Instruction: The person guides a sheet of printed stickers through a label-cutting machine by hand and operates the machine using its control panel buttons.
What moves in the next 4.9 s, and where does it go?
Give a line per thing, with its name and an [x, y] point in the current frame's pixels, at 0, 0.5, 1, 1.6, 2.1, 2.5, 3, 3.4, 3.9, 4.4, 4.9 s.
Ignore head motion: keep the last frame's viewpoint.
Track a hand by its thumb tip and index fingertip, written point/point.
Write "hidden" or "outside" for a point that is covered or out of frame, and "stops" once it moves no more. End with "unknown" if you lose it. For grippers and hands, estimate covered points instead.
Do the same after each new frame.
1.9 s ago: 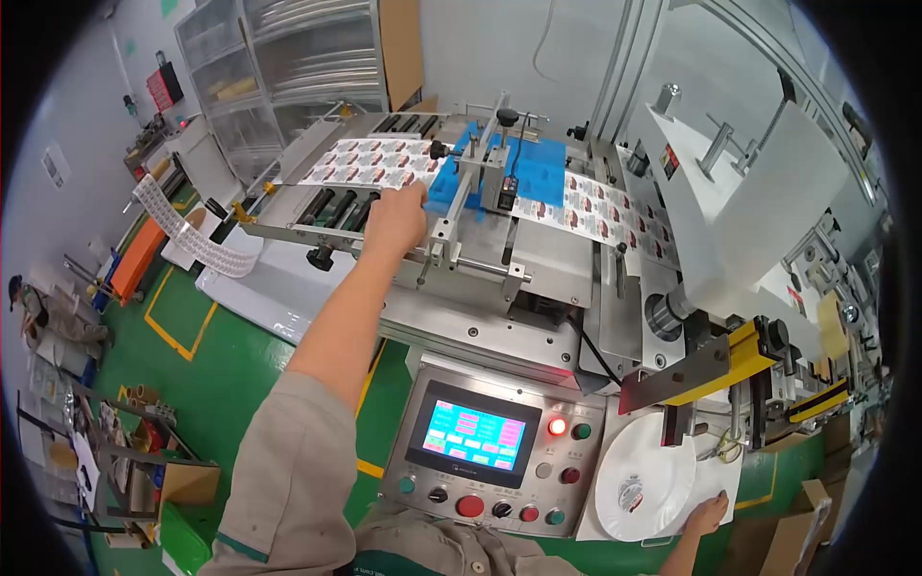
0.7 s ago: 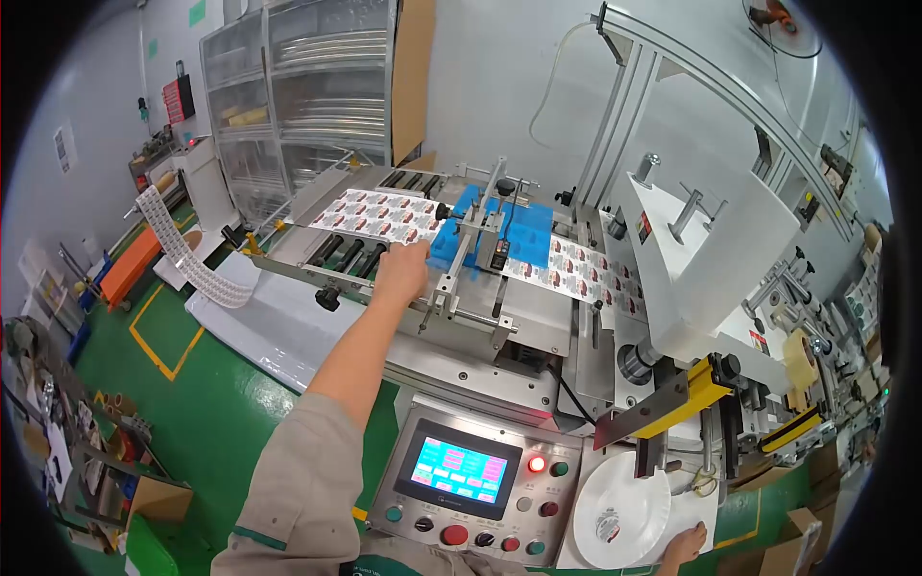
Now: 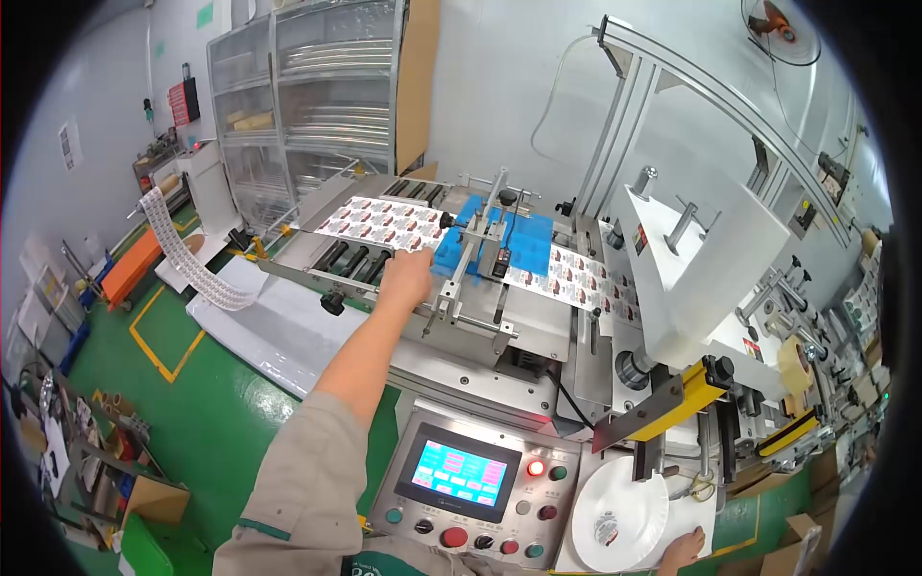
right hand: [693, 534]/[699, 529] [693, 527]/[696, 531] [689, 529]/[694, 529] [693, 534]/[699, 529] [675, 539]/[685, 535] [687, 534]/[693, 532] stops

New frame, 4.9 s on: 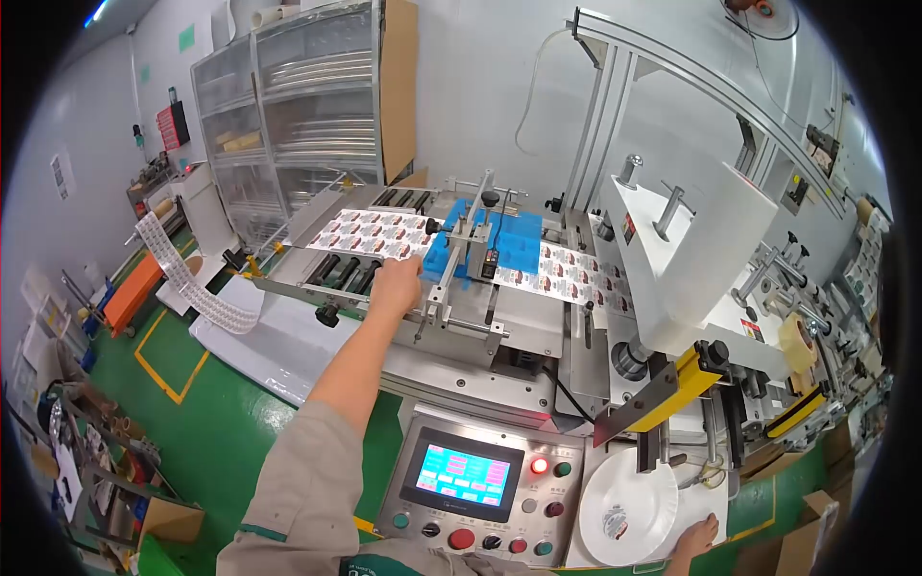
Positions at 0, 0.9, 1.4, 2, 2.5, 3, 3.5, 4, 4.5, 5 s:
right hand: [705, 522]/[713, 516] [706, 522]/[714, 516] [705, 522]/[713, 516] [705, 522]/[712, 517] [708, 522]/[715, 516] [725, 485]/[729, 494] [731, 471]/[723, 483] [742, 482]/[740, 485] [740, 490]/[739, 479] [525, 503]/[521, 495]

